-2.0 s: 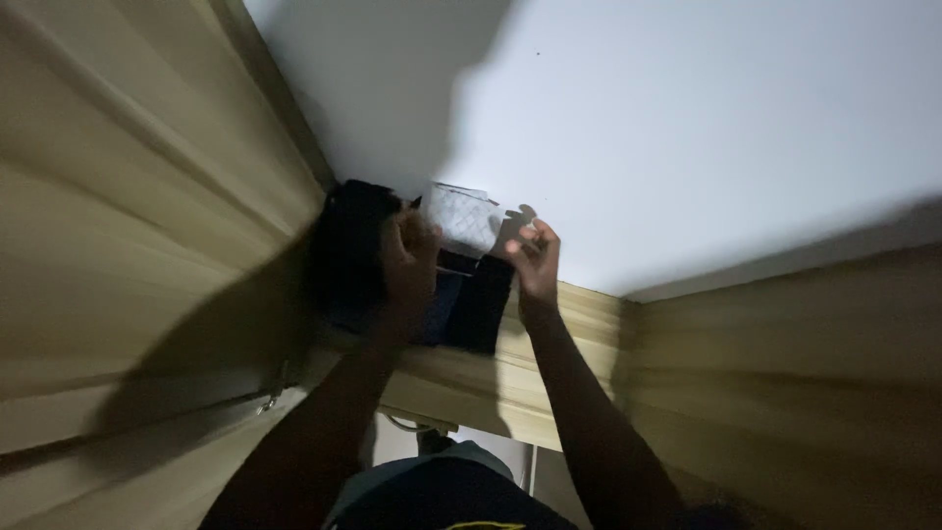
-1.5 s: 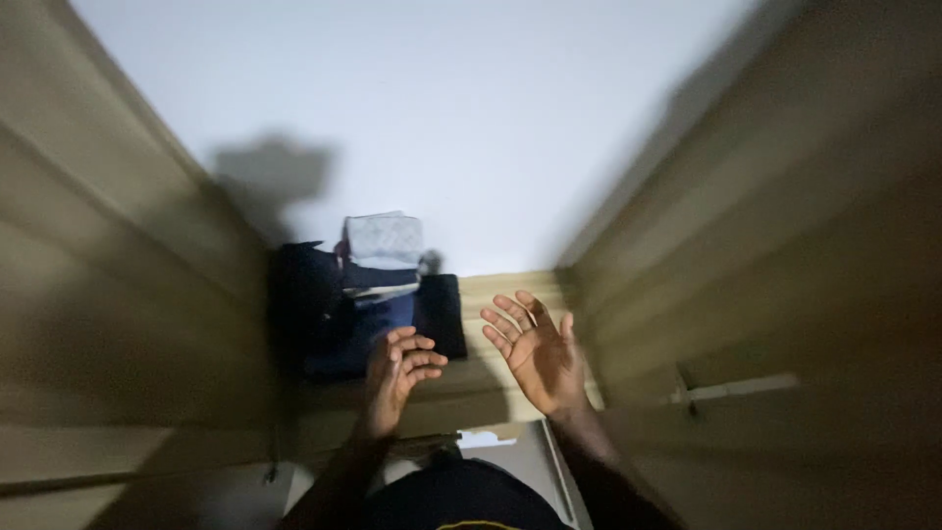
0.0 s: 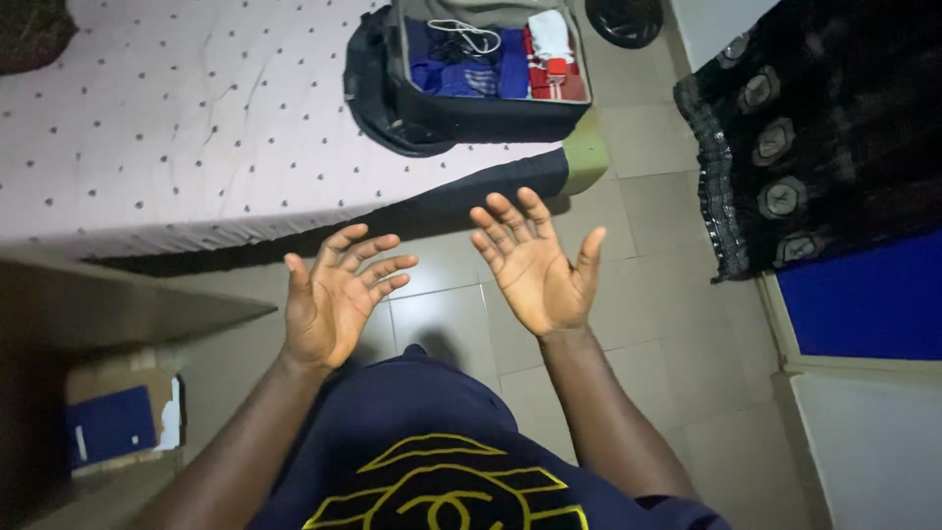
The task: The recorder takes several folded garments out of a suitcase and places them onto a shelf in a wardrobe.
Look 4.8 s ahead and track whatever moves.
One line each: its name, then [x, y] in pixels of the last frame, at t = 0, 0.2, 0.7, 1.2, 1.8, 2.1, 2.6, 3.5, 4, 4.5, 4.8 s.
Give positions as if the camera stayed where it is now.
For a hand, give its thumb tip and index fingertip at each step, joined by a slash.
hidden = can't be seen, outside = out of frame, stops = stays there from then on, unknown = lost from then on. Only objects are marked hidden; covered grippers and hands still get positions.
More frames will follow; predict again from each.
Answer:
white folded cloth: [549, 35] [549, 35] [549, 35] [549, 35] [539, 35] [532, 48] [540, 6] [421, 67] [315, 196] [250, 217] [209, 298]
left hand: [284, 257]/[362, 225] [369, 177]/[429, 169] outside/[551, 7] outside outside outside/[508, 15] outside/[512, 12] [452, 101]/[403, 94] [329, 225]/[299, 235] [290, 224]/[263, 263] [244, 333]/[229, 364]
right hand: [603, 230]/[519, 193] [648, 205]/[576, 171] [668, 55]/[622, 55] outside [541, 47]/[553, 23] [535, 50]/[555, 26] [555, 2]/[541, 0] [462, 16]/[424, 9] [320, 137]/[284, 151] [210, 178]/[193, 188] [177, 257]/[138, 277]

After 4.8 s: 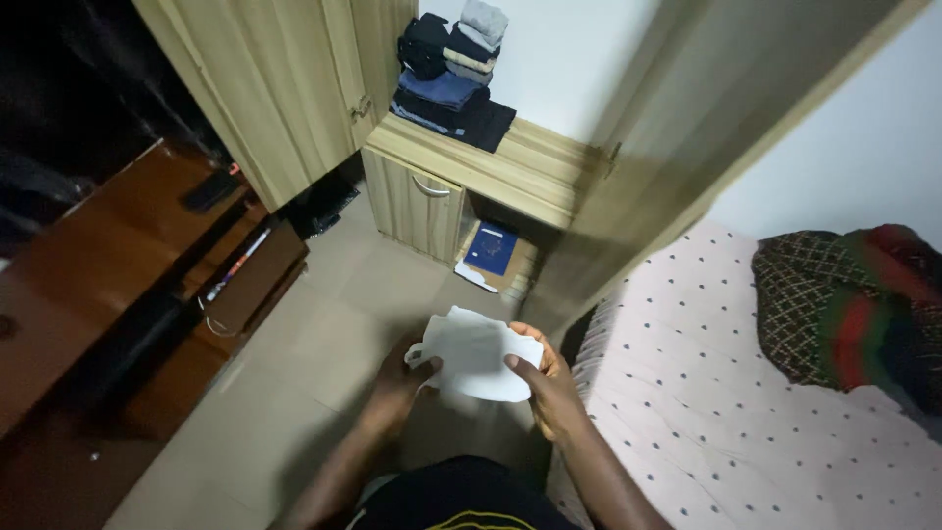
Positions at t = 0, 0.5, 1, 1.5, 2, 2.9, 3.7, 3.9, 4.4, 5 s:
white folded cloth: [478, 355] [401, 213] [431, 136] [473, 45] [483, 21] [545, 43] [549, 42] [545, 30] [545, 30] hidden
left hand: [440, 360]/[431, 337] [367, 214]/[371, 208] [399, 136]/[397, 138] [446, 41]/[444, 51] [461, 11]/[461, 13] [533, 42]/[529, 38] [541, 20]/[533, 12] [525, 24]/[520, 16] [508, 10]/[528, 39] [494, 56]/[512, 106]
right hand: [510, 357]/[513, 327] [435, 216]/[439, 201] [465, 133]/[465, 126] [507, 49]/[505, 50] [505, 31]/[509, 36] [561, 30]/[566, 39] [570, 45]/[582, 70] [556, 82]/[555, 100] [535, 61]/[539, 50] [490, 154]/[525, 133]

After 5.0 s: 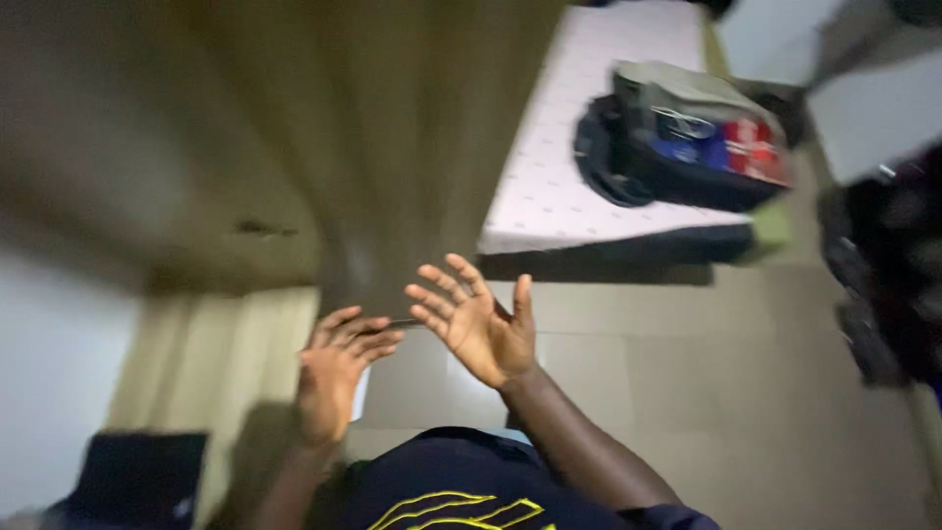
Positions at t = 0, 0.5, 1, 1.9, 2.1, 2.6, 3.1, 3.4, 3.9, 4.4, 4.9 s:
blue folded shirt with checked collar lining: [681, 150] [681, 150] [681, 150] [681, 150] [681, 150] [681, 150] [681, 150] [660, 162] [641, 187] [657, 171] [660, 182]
left hand: [304, 357]/[358, 310] [616, 283]/[611, 262] [731, 183]/[727, 180] [747, 64]/[735, 74] [750, 64]/[739, 71] [743, 79]/[734, 83] [700, 119]/[687, 121] [650, 169]/[629, 159] [640, 182]/[619, 187] [658, 170]/[647, 169] [646, 190]/[643, 189]
right hand: [532, 277]/[450, 259] [809, 257]/[725, 233] [870, 248]/[806, 224] [834, 107]/[798, 104] [801, 106]/[778, 113] [748, 129]/[734, 140] [709, 145]/[694, 153] [695, 168]/[690, 174] [705, 123]/[681, 141] [714, 129]/[688, 145] [733, 139]/[706, 148]

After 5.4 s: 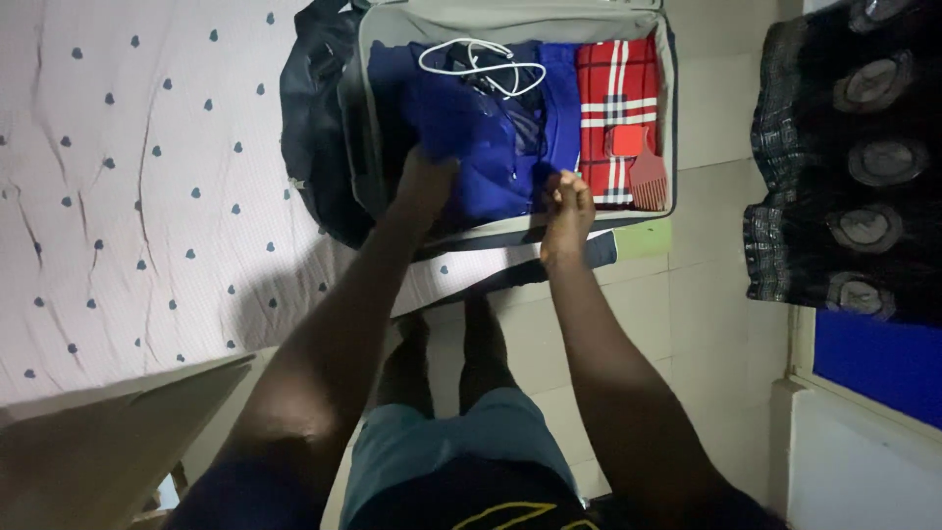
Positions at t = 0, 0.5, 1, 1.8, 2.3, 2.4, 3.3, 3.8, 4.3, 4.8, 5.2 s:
blue folded shirt with checked collar lining: [474, 147] [454, 128] [446, 147] [461, 134] [487, 160] [490, 172] [129, 285] [86, 347] outside outside outside
left hand: [455, 161]/[449, 150] [431, 132]/[404, 117] [413, 127]/[393, 108] [422, 133]/[411, 75] [351, 168]/[348, 120] [324, 196]/[325, 137] outside outside outside outside outside
right hand: [567, 177]/[560, 183] [512, 196]/[489, 207] [513, 192]/[506, 195] [509, 170]/[500, 175] [602, 179]/[613, 148] [630, 184]/[637, 141] [255, 106]/[195, 2] outside outside outside outside

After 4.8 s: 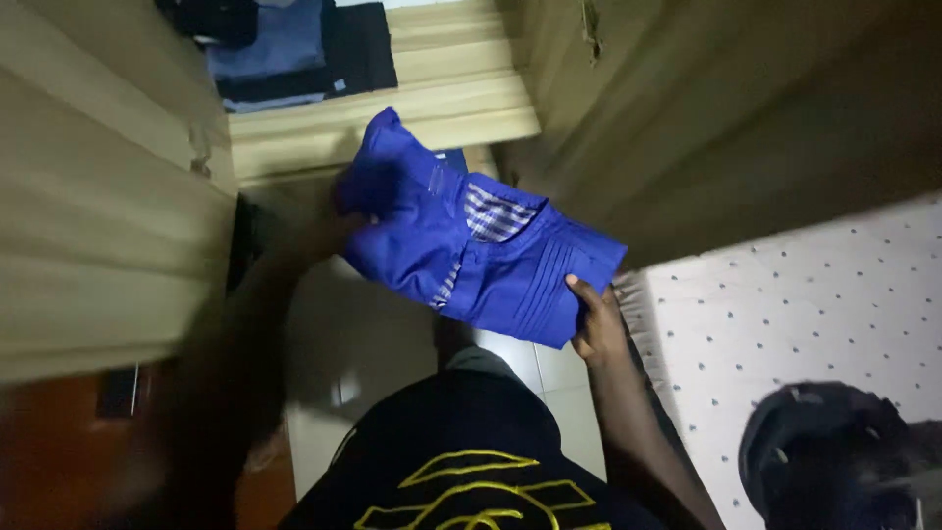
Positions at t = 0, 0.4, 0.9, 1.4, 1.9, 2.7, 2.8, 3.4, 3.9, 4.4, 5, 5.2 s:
blue folded shirt with checked collar lining: [475, 244] [487, 145] [504, 87] [499, 76] [494, 96] [492, 90] [492, 90] [492, 90] [492, 90] hidden hidden hidden
left hand: [376, 225]/[376, 187] [414, 76]/[429, 34] [457, 7]/outside outside [470, 4]/outside [475, 9]/[496, 35] [469, 25]/[495, 64] [568, 183]/[604, 235] [628, 497]/[637, 505] outside outside outside
right hand: [572, 283]/[576, 260] [551, 191]/[552, 189] [542, 116]/[554, 128] [526, 116]/[529, 124] [522, 143]/[534, 151] [556, 109]/[541, 95] [549, 106]/[530, 87] [569, 451]/[597, 372] outside outside outside outside

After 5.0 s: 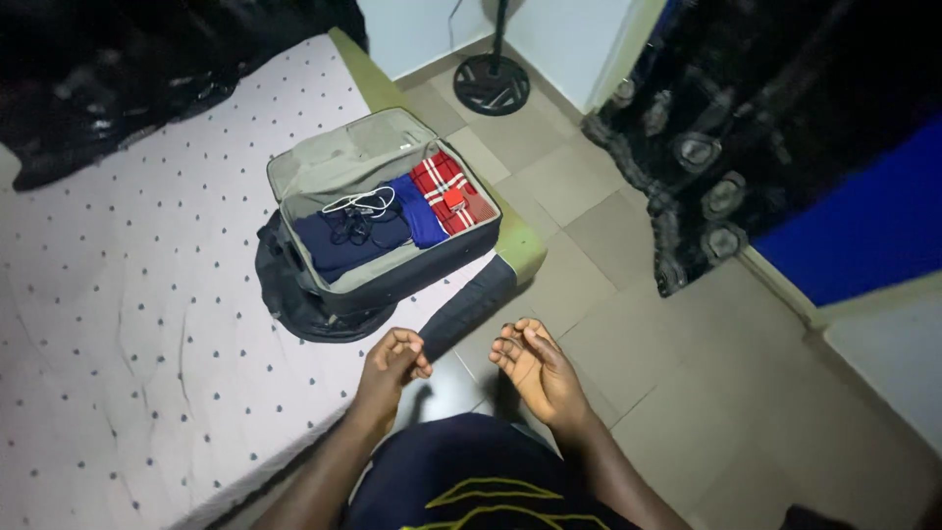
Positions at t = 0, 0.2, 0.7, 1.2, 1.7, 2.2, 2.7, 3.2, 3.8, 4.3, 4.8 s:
blue folded trousers: [418, 212] [418, 212] [418, 212] [418, 212] [418, 212] [411, 203] [405, 179] [386, 178] [357, 160] [386, 189] [472, 371]
left hand: [419, 342]/[422, 344] [440, 280]/[443, 281] [425, 218]/[429, 216] [416, 206]/[410, 204] [427, 240]/[418, 235] [425, 231]/[403, 222] [398, 198]/[376, 189] [377, 169]/[356, 160] [333, 146]/[298, 132] [395, 258]/[340, 239] [538, 510]/[491, 487]
right hand: [529, 330]/[519, 326] [538, 254]/[531, 254] [503, 147]/[491, 152] [467, 137]/[443, 153] [449, 185]/[429, 188] [451, 180]/[429, 191] [451, 166]/[427, 177] [435, 209]/[431, 218] [416, 153]/[403, 165] [406, 128]/[381, 147] [424, 282]/[414, 312]

